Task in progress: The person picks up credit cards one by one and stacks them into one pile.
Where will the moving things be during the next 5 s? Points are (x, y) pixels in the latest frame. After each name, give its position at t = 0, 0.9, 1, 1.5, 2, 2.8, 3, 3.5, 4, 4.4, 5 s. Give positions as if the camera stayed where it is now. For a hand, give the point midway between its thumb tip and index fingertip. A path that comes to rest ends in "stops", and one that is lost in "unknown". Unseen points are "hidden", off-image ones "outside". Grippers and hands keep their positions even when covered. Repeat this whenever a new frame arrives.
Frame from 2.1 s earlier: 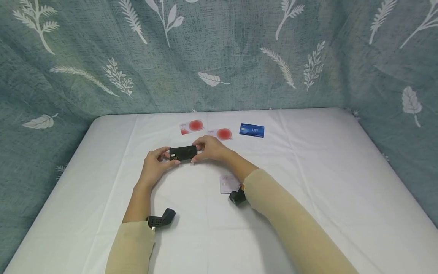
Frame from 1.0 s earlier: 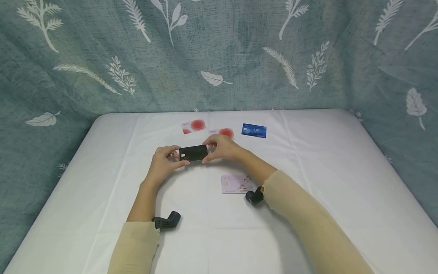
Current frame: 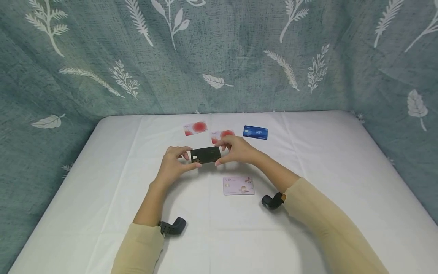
black VIP card: (206, 155) (222, 161) (223, 163) (231, 167) (238, 174) (238, 180) (238, 181) (238, 184) stops
left hand: (203, 157) (217, 164) (218, 165) (226, 170) (230, 177) (232, 182) (232, 183) stops
right hand: (221, 155) (237, 162) (238, 163) (247, 168) (253, 175) (254, 181) (253, 182) stops

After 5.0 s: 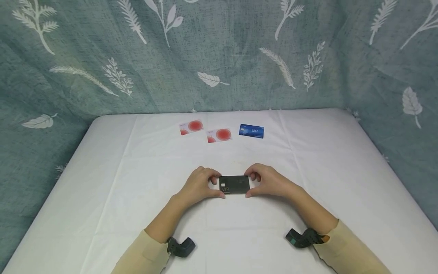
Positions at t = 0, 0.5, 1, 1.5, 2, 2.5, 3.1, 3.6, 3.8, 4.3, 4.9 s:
left hand: (227, 185) (228, 186) (228, 184) (227, 177) (227, 169) (230, 156) (234, 144) (241, 135) (243, 133) (247, 127) (246, 133)
right hand: (250, 184) (250, 184) (250, 184) (246, 175) (248, 163) (253, 151) (259, 140) (264, 133) stops

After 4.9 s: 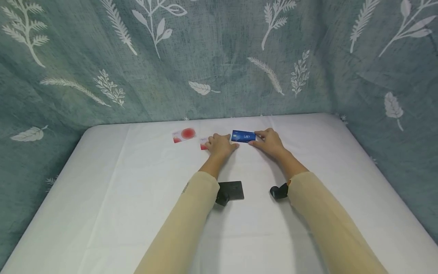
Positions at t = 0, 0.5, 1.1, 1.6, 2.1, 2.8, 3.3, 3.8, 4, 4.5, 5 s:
blue VIP card: (244, 136) (243, 140) (242, 142) (241, 144) (242, 145) (242, 145) (243, 146) (242, 146) (241, 146) (238, 147) (235, 148)
left hand: (238, 139) (239, 141) (238, 141) (238, 143) (238, 143) (239, 144) (239, 145) (239, 146) (238, 145) (235, 147) (232, 148)
right hand: (257, 137) (256, 139) (256, 141) (255, 142) (255, 143) (255, 144) (254, 145) (254, 146) (253, 145) (250, 148) (248, 149)

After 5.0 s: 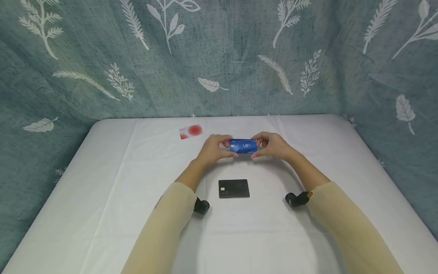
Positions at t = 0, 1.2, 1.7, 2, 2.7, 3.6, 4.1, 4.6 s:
blue VIP card: (243, 146) (240, 155) (238, 164) (236, 169) (237, 175) (236, 182) (235, 184) (235, 187)
left hand: (240, 146) (234, 158) (232, 166) (230, 171) (230, 178) (229, 184) (230, 186) (230, 187)
right hand: (255, 148) (254, 157) (252, 166) (251, 170) (252, 177) (249, 184) (249, 185) (249, 188)

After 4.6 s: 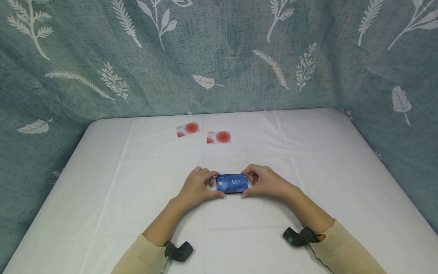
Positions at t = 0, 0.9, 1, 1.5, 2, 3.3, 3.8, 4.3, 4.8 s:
left hand: (227, 184) (226, 184) (226, 184) (226, 184) (225, 185) (225, 183) (223, 176) (220, 161) (218, 149)
right hand: (246, 184) (245, 184) (245, 184) (245, 184) (245, 185) (245, 182) (244, 174) (245, 164) (244, 153)

